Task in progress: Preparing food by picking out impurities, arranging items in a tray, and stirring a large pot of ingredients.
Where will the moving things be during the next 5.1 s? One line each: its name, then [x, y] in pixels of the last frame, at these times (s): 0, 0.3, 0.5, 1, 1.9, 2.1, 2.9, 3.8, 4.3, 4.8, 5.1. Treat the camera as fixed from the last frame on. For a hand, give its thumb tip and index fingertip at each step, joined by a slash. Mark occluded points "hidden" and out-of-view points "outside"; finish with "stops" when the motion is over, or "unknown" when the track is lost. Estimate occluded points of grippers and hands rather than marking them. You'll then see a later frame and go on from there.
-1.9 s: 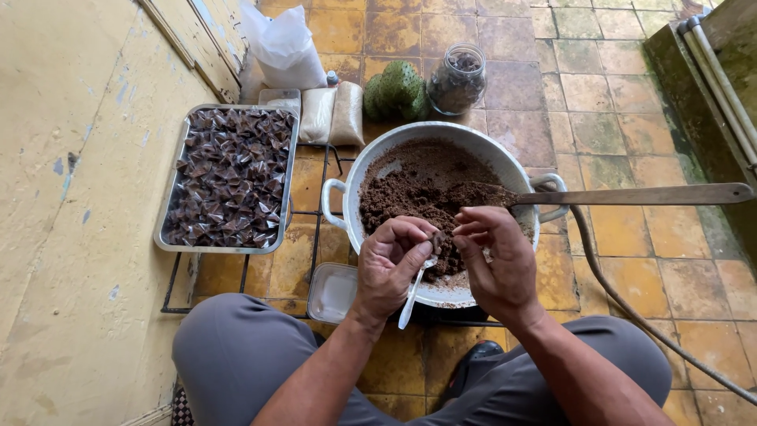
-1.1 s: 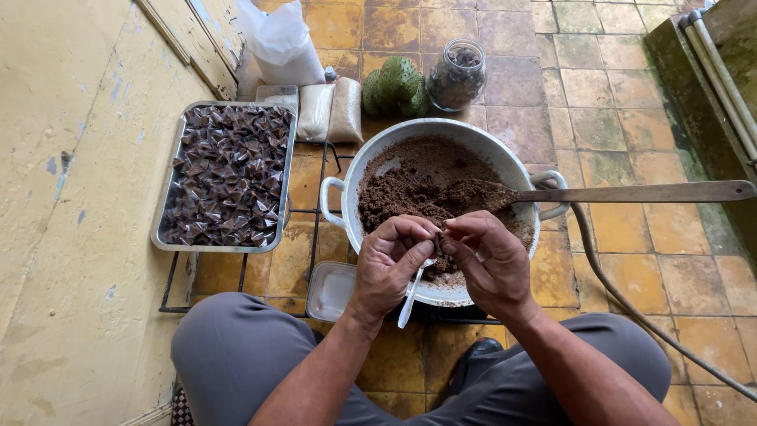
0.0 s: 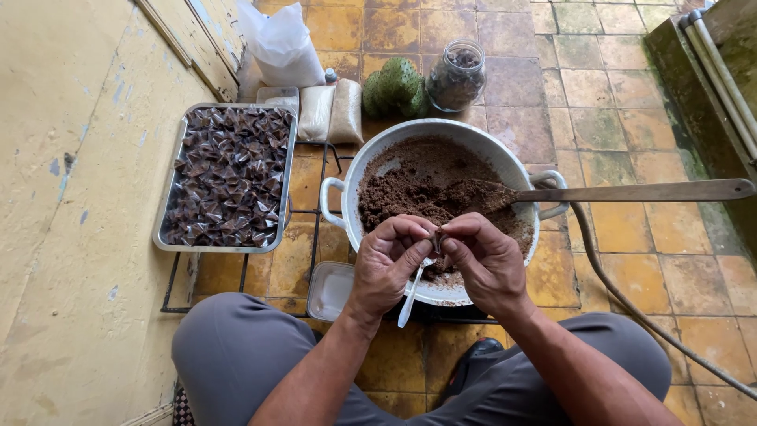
left hand: [429, 240]/[425, 237] [434, 243]/[430, 238] [434, 242]/[432, 238] [434, 242]/[430, 237] [434, 246]/[429, 237] [434, 246]/[428, 238] [438, 247]/[431, 236] [435, 249]/[404, 197] [437, 252]/[413, 213] [440, 251]/[417, 227] [440, 251]/[417, 228]

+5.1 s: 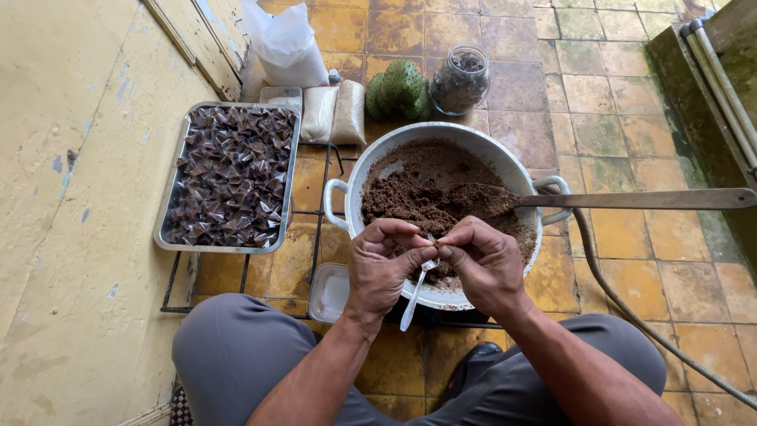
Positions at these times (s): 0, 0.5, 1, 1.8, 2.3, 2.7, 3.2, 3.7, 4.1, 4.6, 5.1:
left hand: [442, 253]/[420, 229] [436, 249]/[417, 221] [420, 238]/[419, 214] [437, 249]/[421, 237] [419, 238]/[416, 230] stops
right hand: [439, 245]/[439, 245] [434, 242]/[432, 243] [429, 239]/[426, 237] [442, 232]/[438, 231] [442, 232]/[429, 226] [441, 234]/[447, 215] [436, 236]/[435, 230] stops

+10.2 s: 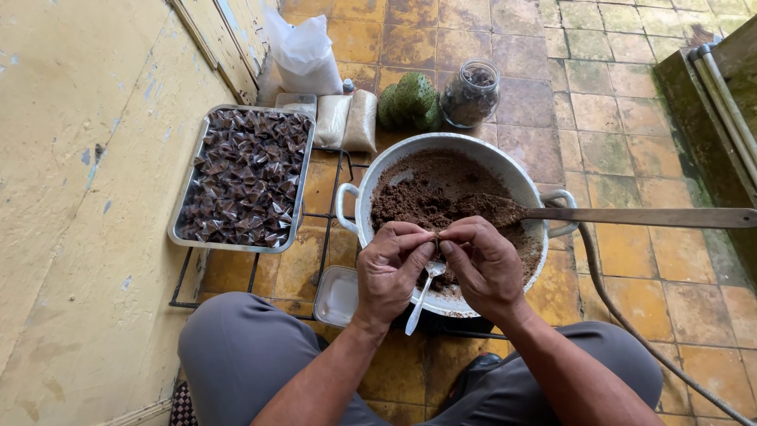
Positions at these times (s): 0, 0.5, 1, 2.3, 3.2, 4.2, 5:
left hand: [432, 244]/[432, 234] [432, 243]/[430, 234] [433, 246]/[430, 240] [434, 247]/[409, 214] [431, 245]/[407, 212] [429, 246]/[406, 215] [437, 250]/[419, 215]

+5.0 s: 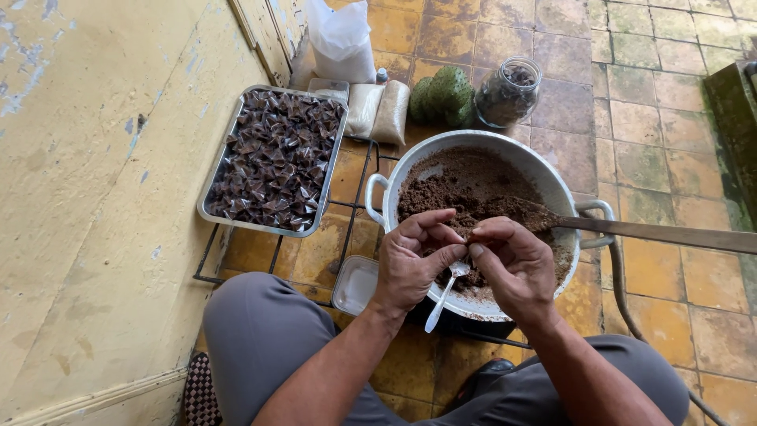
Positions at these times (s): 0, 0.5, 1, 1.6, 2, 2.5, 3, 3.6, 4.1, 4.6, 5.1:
small plastic-wrapped brown sweet: [466, 240] [465, 245] [467, 242] [468, 239] [466, 240] [464, 241] [468, 240] [464, 240] [463, 244] [463, 250] [455, 254]
left hand: [470, 249]/[455, 212] [463, 251]/[452, 215] [459, 242]/[444, 218] [466, 247]/[453, 224] [467, 246]/[451, 226] [469, 247]/[459, 220] [464, 247]/[426, 190] [468, 246]/[447, 208] [459, 237]/[452, 219] [460, 241]/[445, 219] [436, 225]/[428, 209]
right hand: [473, 247]/[473, 236] [478, 238]/[462, 232] [480, 239]/[475, 240] [475, 241]/[473, 237] [471, 243]/[470, 240] [472, 245]/[465, 233] [473, 246]/[471, 227] [470, 247]/[464, 235] [475, 245]/[466, 247] [471, 251]/[462, 259] [464, 249]/[459, 253]

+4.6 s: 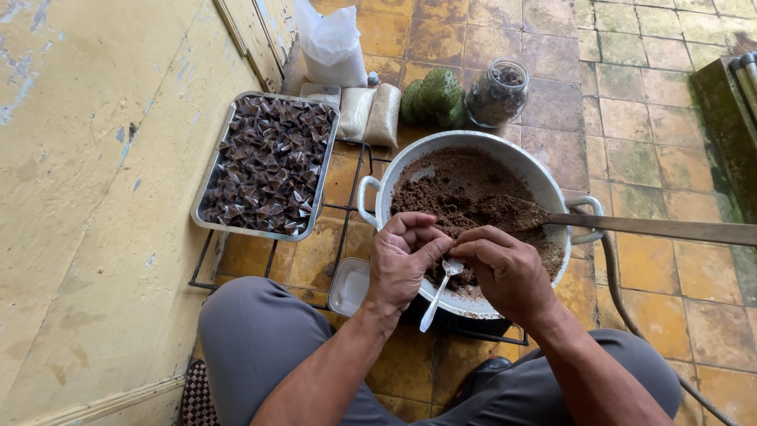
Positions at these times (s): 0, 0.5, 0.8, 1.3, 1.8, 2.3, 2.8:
small plastic-wrapped brown sweet: [452, 247] [444, 251] [439, 236] [438, 234] [438, 231] [430, 210] [336, 176]
left hand: [449, 238]/[434, 218] [425, 224]/[417, 208] [416, 227]/[419, 222] [438, 236]/[437, 234] [435, 236]/[408, 209] [435, 241]/[423, 217] [463, 266]/[461, 249]
right hand: [460, 248]/[451, 256] [453, 246]/[448, 250] [452, 234]/[444, 238] [447, 231]/[440, 232] [446, 228]/[443, 229] [437, 216]/[431, 213] [338, 177]/[337, 172]

